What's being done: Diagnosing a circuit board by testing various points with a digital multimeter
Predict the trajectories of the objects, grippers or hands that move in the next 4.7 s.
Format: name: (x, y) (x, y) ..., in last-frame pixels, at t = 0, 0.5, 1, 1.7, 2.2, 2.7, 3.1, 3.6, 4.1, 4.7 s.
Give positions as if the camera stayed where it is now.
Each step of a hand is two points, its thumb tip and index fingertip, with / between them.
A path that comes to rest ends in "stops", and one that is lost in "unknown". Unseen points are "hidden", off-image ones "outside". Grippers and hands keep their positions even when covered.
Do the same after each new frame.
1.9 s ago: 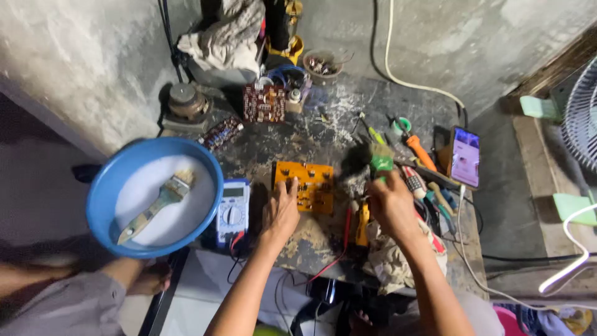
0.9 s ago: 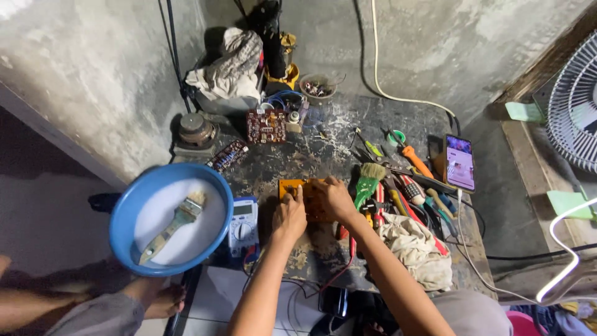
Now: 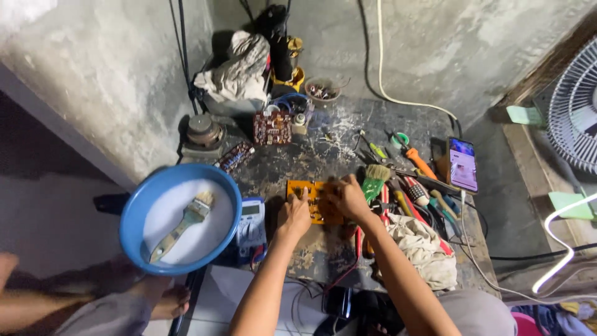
orange circuit board: (314, 203) (310, 202) (310, 197) (310, 197) (305, 184) (308, 179) stops
red multimeter probe: (359, 240) (359, 240) (354, 227) (336, 203) (328, 185) (331, 180) (328, 180) (329, 182) (334, 185) (327, 180)
black multimeter probe: hidden hidden (296, 215) (299, 203) (289, 188) (300, 186) (298, 186) (301, 188) (300, 185) (299, 183)
left hand: (306, 212)/(304, 188) (298, 214)/(301, 185) (297, 219)/(297, 215) (296, 211)/(298, 203) (293, 195)/(293, 187) (295, 195)/(297, 189) (296, 197)/(298, 194) (297, 199)/(299, 196) (296, 194)/(298, 191) (296, 192)/(297, 190)
right hand: (326, 200)/(330, 185) (334, 202)/(336, 186) (353, 233)/(357, 224) (339, 214)/(334, 207) (328, 193)/(328, 193) (334, 190)/(332, 186) stops

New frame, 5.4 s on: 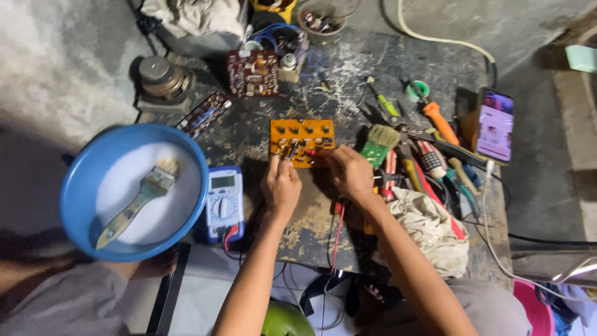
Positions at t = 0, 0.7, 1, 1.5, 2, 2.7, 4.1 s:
red multimeter probe: (322, 154) (329, 154) (323, 151) (324, 151) (323, 153) (308, 127) (322, 142)
right hand: (326, 161)/(327, 160) (330, 164)/(329, 158) (328, 160)/(330, 155) (327, 157)/(334, 159) (331, 157)/(332, 157) (309, 130)/(305, 127) (322, 145)/(323, 143)

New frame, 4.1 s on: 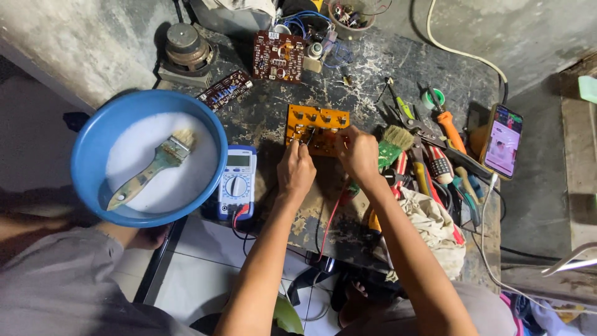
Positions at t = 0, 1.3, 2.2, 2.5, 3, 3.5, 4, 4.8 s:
red multimeter probe: (340, 136) (340, 133) (352, 146) (360, 125) (347, 125) (346, 147) (344, 151) (349, 146)
right hand: (339, 139)/(340, 138) (344, 138)/(346, 135) (351, 145)/(352, 145) (359, 125)/(361, 126) (343, 130)/(346, 130) (343, 150)/(343, 149) (347, 155)/(348, 152) (348, 148)/(348, 146)

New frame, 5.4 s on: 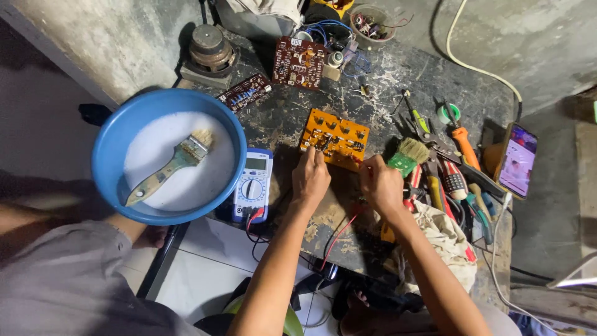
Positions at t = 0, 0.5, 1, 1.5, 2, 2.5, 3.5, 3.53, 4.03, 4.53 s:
orange circuit board: (335, 140) (331, 140) (332, 133) (332, 131) (327, 156) stops
red multimeter probe: (360, 164) (352, 170) (352, 160) (349, 159) (366, 126) (351, 140) (352, 159) (353, 159) (362, 164) (364, 159)
black multimeter probe: (323, 146) (320, 146) (321, 146) (321, 145) (317, 160) (316, 145) (315, 162) (315, 162) (314, 174) (316, 168)
left hand: (319, 159)/(318, 154) (317, 159)/(316, 154) (316, 158)/(315, 152) (318, 157)/(317, 152) (315, 165)/(319, 163) (311, 149)/(312, 147) (310, 170)/(313, 172) (309, 171)/(311, 172) (314, 178)/(312, 174) (316, 171)/(315, 169)
right hand: (363, 169)/(365, 166) (354, 173)/(358, 171) (358, 168)/(361, 166) (352, 165)/(354, 163) (367, 133)/(372, 119) (367, 127)/(363, 135) (359, 154)/(358, 159) (361, 155)/(358, 159) (368, 163)/(368, 163) (372, 161)/(371, 160)

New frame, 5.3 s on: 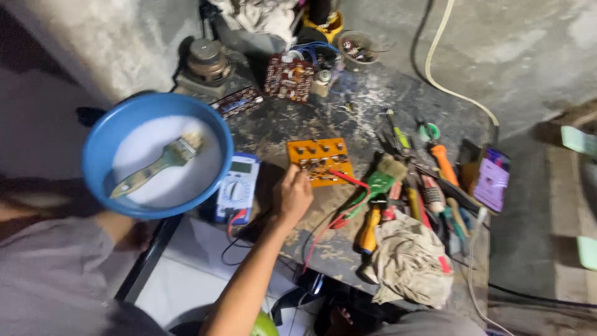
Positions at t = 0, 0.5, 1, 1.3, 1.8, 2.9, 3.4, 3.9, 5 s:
black multimeter probe: (308, 174) (314, 174) (310, 169) (305, 164) (307, 167) (316, 171) (314, 170) (311, 165) (309, 162)

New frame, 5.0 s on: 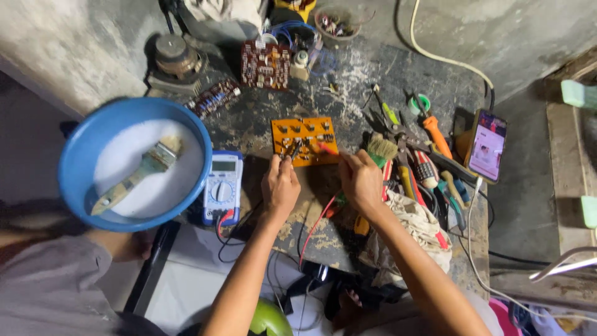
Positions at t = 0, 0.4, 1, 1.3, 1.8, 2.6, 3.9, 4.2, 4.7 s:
orange circuit board: (305, 142) (306, 141) (306, 141) (305, 145) (306, 167) (308, 156) stops
red multimeter probe: (331, 152) (330, 152) (328, 156) (331, 161) (329, 172) (330, 165) (328, 166) (327, 170) (327, 174)
black multimeter probe: (293, 151) (294, 151) (294, 150) (296, 161) (292, 174) (296, 160) stops
left hand: (289, 167)/(290, 160) (290, 165)/(292, 159) (292, 164)/(293, 156) (295, 174)/(294, 167) (288, 186)/(289, 181) (293, 171)/(296, 165) stops
right hand: (339, 165)/(340, 159) (340, 165)/(338, 157) (340, 166)/(338, 160) (346, 166)/(345, 165) (349, 171)/(346, 168) (339, 169)/(341, 166) (332, 176)/(336, 175) (333, 184)/(339, 182) (334, 184)/(339, 183)

